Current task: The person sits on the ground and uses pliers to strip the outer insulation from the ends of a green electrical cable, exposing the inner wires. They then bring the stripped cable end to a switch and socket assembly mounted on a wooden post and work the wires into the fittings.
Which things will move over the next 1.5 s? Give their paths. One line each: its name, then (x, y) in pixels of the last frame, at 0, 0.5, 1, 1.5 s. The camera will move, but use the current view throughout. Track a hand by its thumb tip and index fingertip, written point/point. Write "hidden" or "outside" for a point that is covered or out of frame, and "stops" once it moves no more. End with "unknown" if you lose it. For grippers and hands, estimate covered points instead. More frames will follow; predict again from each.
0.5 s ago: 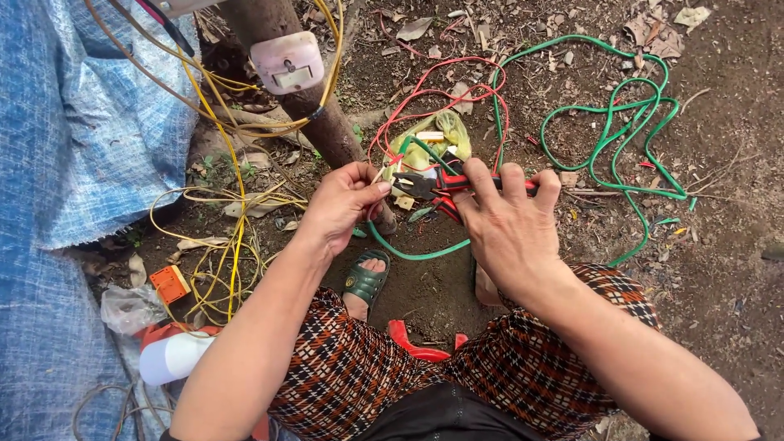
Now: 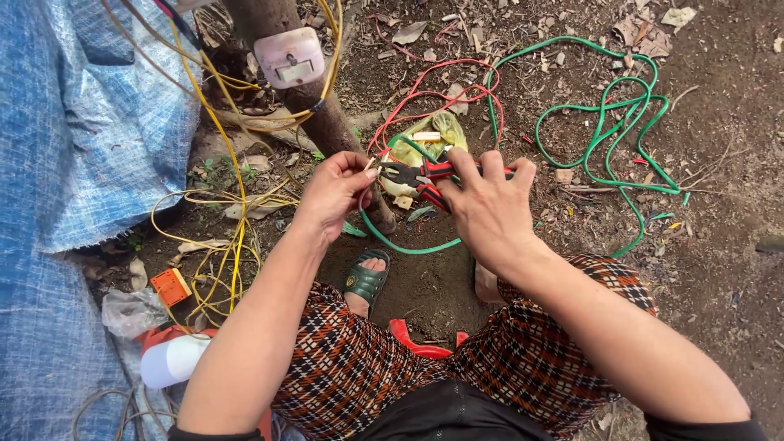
red-handled pliers: (426, 175) (430, 171) (416, 184) (414, 216)
green electrical cable: (405, 140) (383, 134) (387, 131) (390, 135)
left hand: (375, 172)/(368, 163) (350, 175)/(345, 155) (376, 193)/(370, 194) (298, 362)/(272, 368)
right hand: (463, 198)/(452, 192) (457, 210)/(438, 186) (410, 215)/(414, 201) (403, 226)/(406, 227)

